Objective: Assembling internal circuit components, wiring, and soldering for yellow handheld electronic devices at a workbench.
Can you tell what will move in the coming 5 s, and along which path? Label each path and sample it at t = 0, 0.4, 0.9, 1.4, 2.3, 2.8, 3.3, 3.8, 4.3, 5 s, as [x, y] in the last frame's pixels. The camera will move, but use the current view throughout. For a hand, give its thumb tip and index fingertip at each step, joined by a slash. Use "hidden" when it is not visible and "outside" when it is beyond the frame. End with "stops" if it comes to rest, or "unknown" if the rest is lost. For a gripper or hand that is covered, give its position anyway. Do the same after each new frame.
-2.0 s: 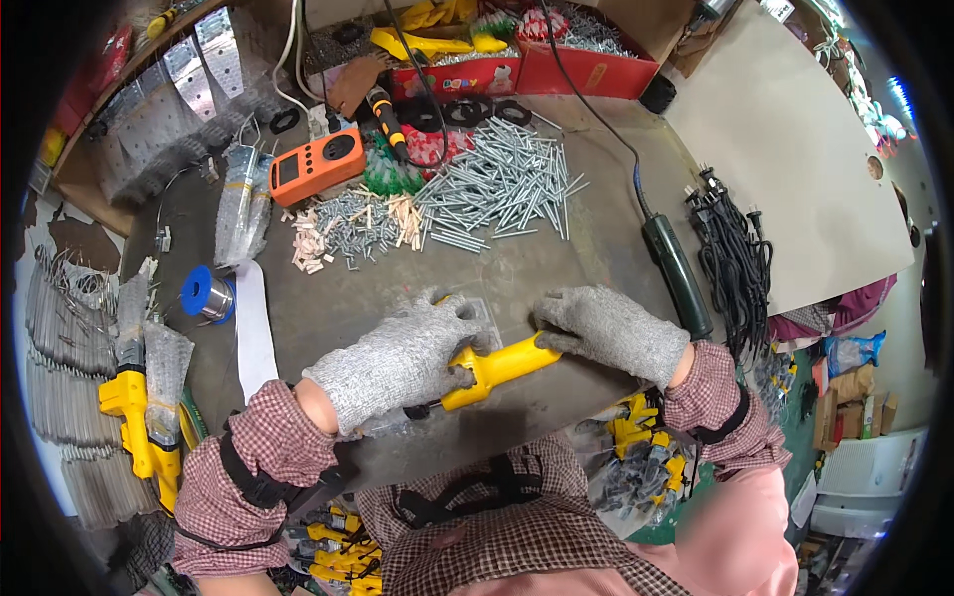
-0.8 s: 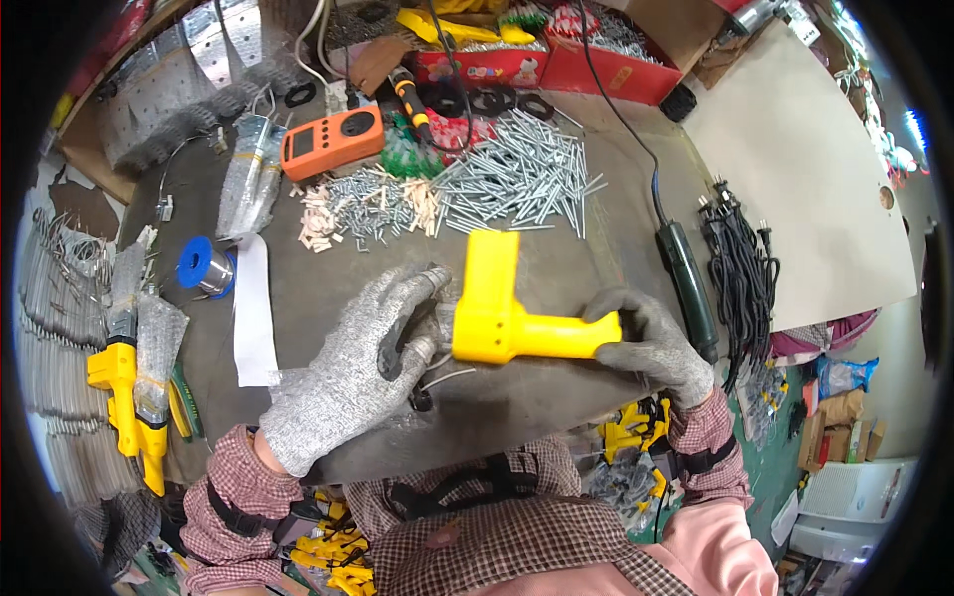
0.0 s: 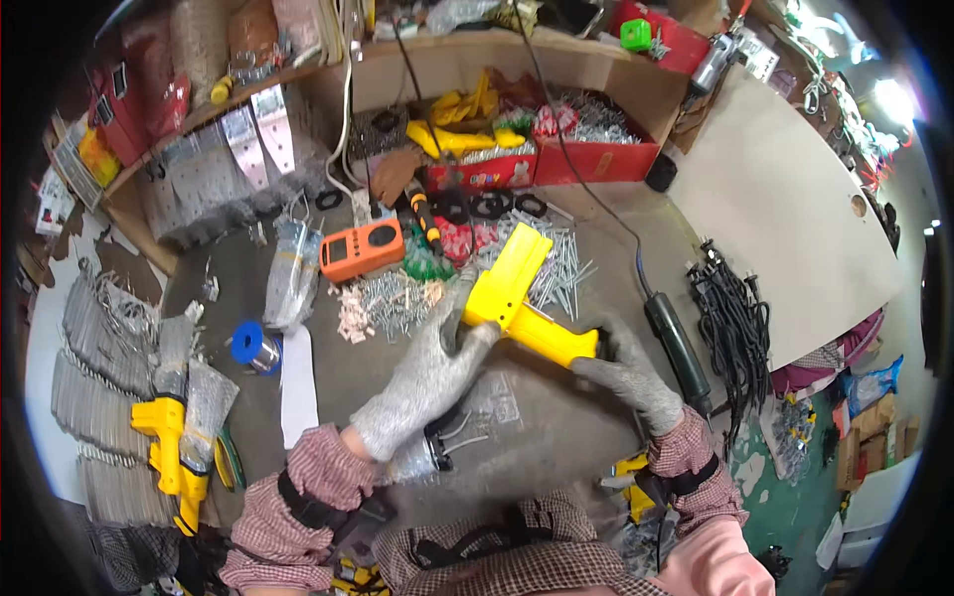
yellow plastic casing half: [514, 305] [539, 237] [518, 216] outside [502, 115] [486, 95] hidden hidden hidden hidden
yellow plastic casing half: hidden hidden hidden hidden hidden hidden [519, 389] [499, 425] [499, 435] [492, 444]
bubble-wrapped metal heating plate: [414, 456] [414, 456] [414, 456] hidden hidden hidden [366, 462] [414, 463] stops
long silver screw: hidden hidden hidden hidden hidden hidden hidden hidden [535, 368] [532, 406]
left hand: [487, 336]/[457, 272] [519, 240]/[504, 196] [500, 210]/[491, 176] [474, 342]/[478, 286] [386, 401]/[397, 375] [423, 455]/[432, 410] [458, 478]/[443, 425] [481, 333]/[489, 323] [532, 370]/[538, 353] [526, 417]/[538, 399]
right hand: [574, 368]/[573, 334] [545, 315]/[564, 264] [540, 282]/[558, 244] outside [498, 94]/[497, 80] [513, 70]/[522, 68] [587, 343]/[573, 328] [535, 344]/[541, 332] [532, 452]/[526, 442] [527, 451]/[524, 441]

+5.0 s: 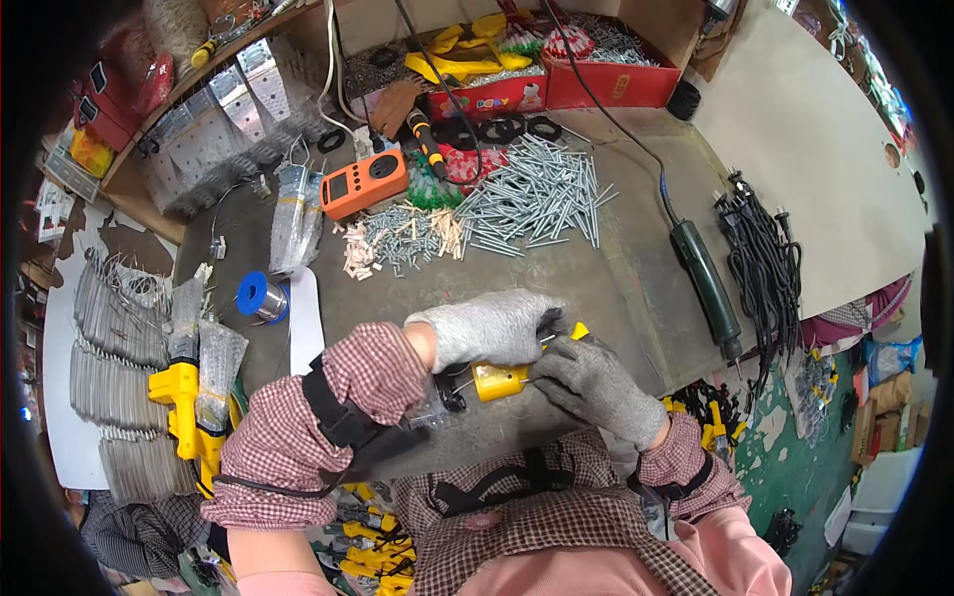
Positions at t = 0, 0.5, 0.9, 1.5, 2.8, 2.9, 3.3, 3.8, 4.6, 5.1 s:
yellow plastic casing half: [507, 380] [505, 379] [525, 361] [515, 353] [494, 363] [489, 364] [488, 367] [492, 368] [494, 369] [480, 356]
bubble-wrapped metal heating plate: [426, 405] [426, 405] [426, 405] [379, 406] [381, 408] [378, 409] [380, 411] [380, 408] [380, 410] [373, 404]
dark green electric screwdriver: [707, 288] [707, 288] [707, 288] [707, 288] [610, 305] [610, 312] [610, 310] [609, 311] [597, 305] [596, 303]
left hand: [541, 350]/[554, 330] [539, 349]/[550, 329] [489, 370]/[517, 331] [466, 420]/[446, 355] [466, 416]/[445, 359] [464, 417]/[444, 360] [462, 419]/[443, 362] [468, 421]/[448, 364] [468, 424]/[446, 368] [455, 415]/[437, 357]
right hand: [542, 388]/[539, 376] [544, 388]/[538, 378] [521, 408]/[514, 387] [539, 385]/[538, 342] [687, 279]/[665, 255] [685, 285]/[664, 263] [680, 280]/[657, 262] [685, 281]/[662, 261] [673, 266]/[647, 248] [681, 270]/[658, 249]

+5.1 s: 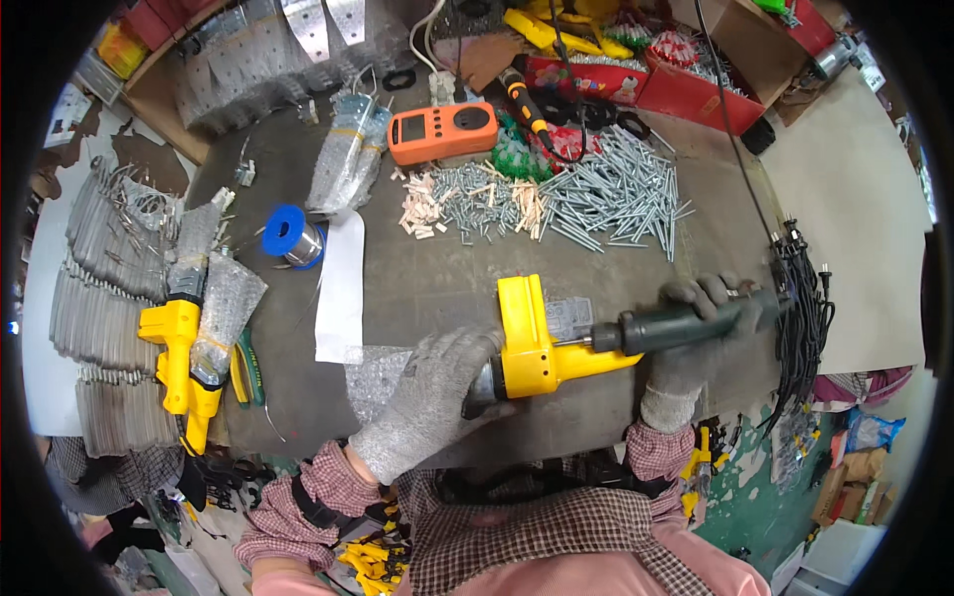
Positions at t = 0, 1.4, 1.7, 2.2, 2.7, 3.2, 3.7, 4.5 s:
yellow plastic casing half: [540, 352] [536, 359] [534, 347] [531, 389] [540, 378] [540, 376] [525, 396] [525, 396]
dark green electric screwdriver: [678, 325] [674, 365] [703, 341] [717, 321] [728, 303] [737, 287] stops
red indicator light with wire leads: hidden hidden hidden hidden hidden [552, 148] [532, 194] hidden
left hand: [501, 410]/[496, 345] [456, 430]/[506, 397] [456, 413]/[470, 365] [477, 392]/[495, 349] [504, 410]/[507, 356] [506, 406]/[506, 353] [506, 400]/[503, 350] [505, 200]/[507, 170]
right hand: [757, 312]/[740, 285] [744, 356]/[726, 332] [763, 325]/[752, 293] [669, 231]/[665, 211] [600, 148]/[593, 141] [539, 154]/[541, 137] [536, 204]/[531, 185] [529, 157]/[534, 137]

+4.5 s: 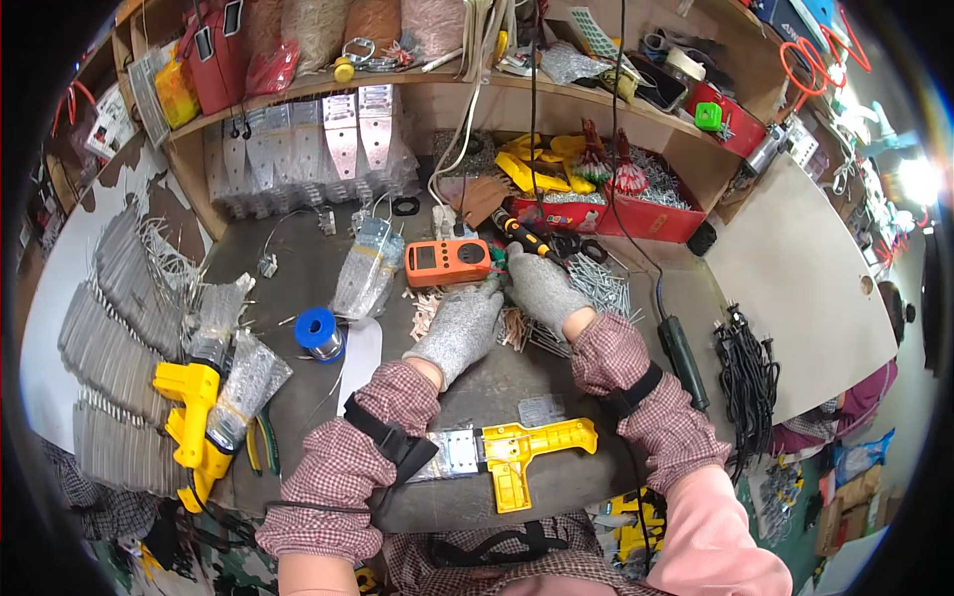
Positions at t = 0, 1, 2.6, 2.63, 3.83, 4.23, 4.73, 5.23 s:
red indicator light with wire leads: hidden [523, 437] [557, 469] [555, 470] [491, 429] [503, 432] [521, 437] [524, 433]
green indicator light with wire leads: [499, 268] [544, 447] hidden hidden hidden hidden hidden hidden
left hand: [494, 317]/[495, 292] [496, 434]/[495, 418] [497, 443]/[498, 425] [497, 443]/[498, 425] [478, 433]/[464, 388] [476, 423]/[462, 383] [477, 423]/[463, 375] [477, 428]/[485, 405]
right hand: [512, 281]/[516, 264] [537, 449]/[521, 427] [544, 457]/[527, 444] [543, 459]/[527, 447] [498, 438]/[499, 428] [504, 420]/[508, 403] [489, 435]/[488, 423] [491, 435]/[490, 420]

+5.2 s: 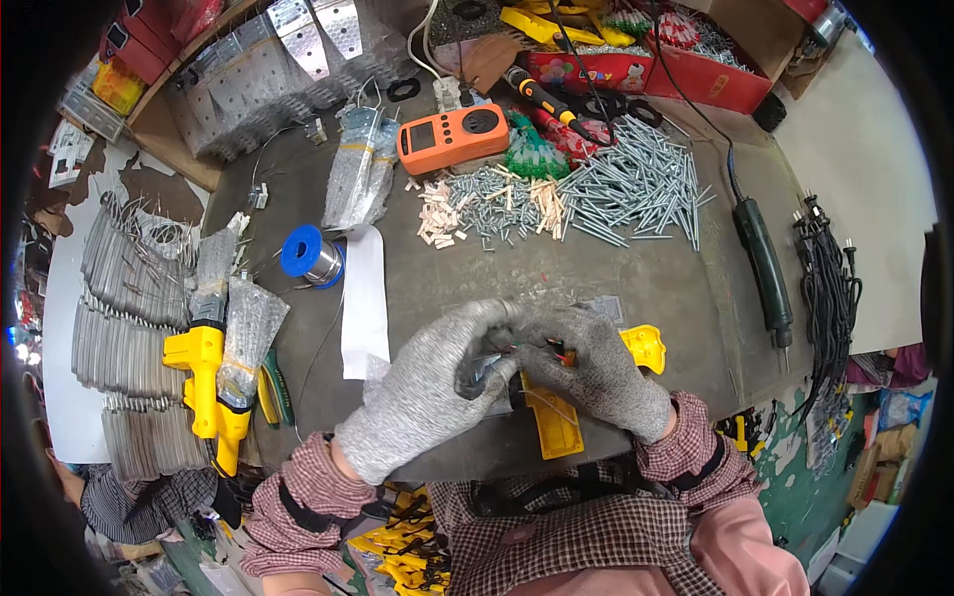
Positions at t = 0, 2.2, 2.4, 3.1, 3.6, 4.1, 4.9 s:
small white insulating sleeve: hidden hidden hidden hidden [444, 240] [475, 336] [487, 351]
left hand: [501, 356]/[510, 323] [509, 358]/[487, 356] [489, 340]/[481, 364] [468, 273]/[452, 265] [440, 252]/[441, 235] [473, 346]/[479, 327] [479, 363]/[484, 342]

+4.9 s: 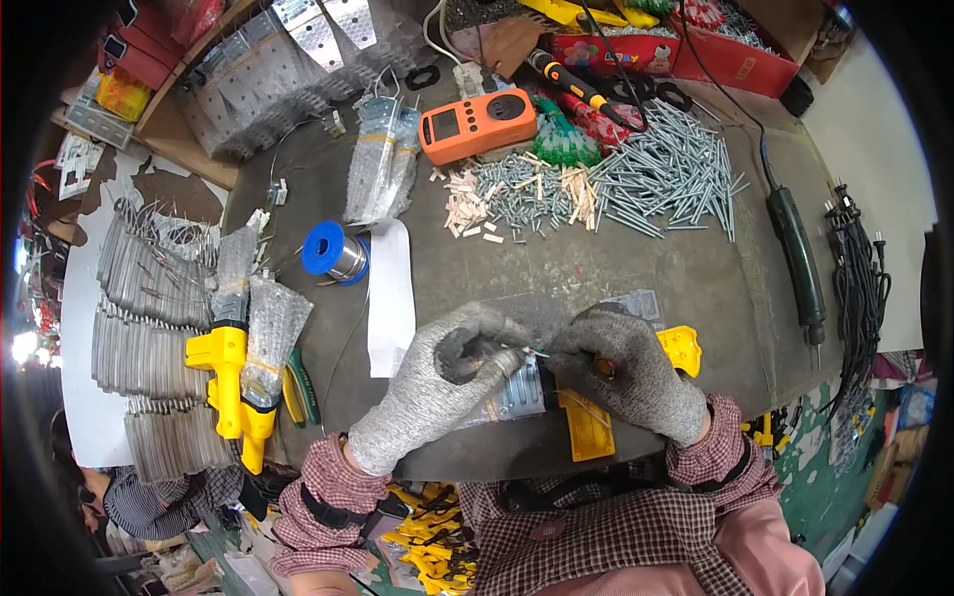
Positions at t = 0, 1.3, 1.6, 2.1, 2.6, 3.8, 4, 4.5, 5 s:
black power cord with plug: hidden hidden [865, 294] [827, 259] [755, 236] [733, 220] stops
red indicator light with wire leads: [604, 367] hidden hidden hidden [565, 386] stops
left hand: [510, 362]/[515, 340] [493, 182]/[487, 163] [483, 234]/[491, 225] [475, 365]/[479, 360] [459, 379]/[463, 370] [529, 295]/[530, 272] [526, 306]/[531, 279] [530, 300]/[534, 278] [544, 302]/[544, 279]
right hand: [559, 373]/[552, 351] [734, 286]/[730, 272] [875, 293]/[883, 297] [830, 230]/[825, 221] [762, 399]/[740, 375] [589, 291]/[579, 287] [588, 299]/[579, 290] [580, 300]/[582, 294] [578, 305]/[579, 299]

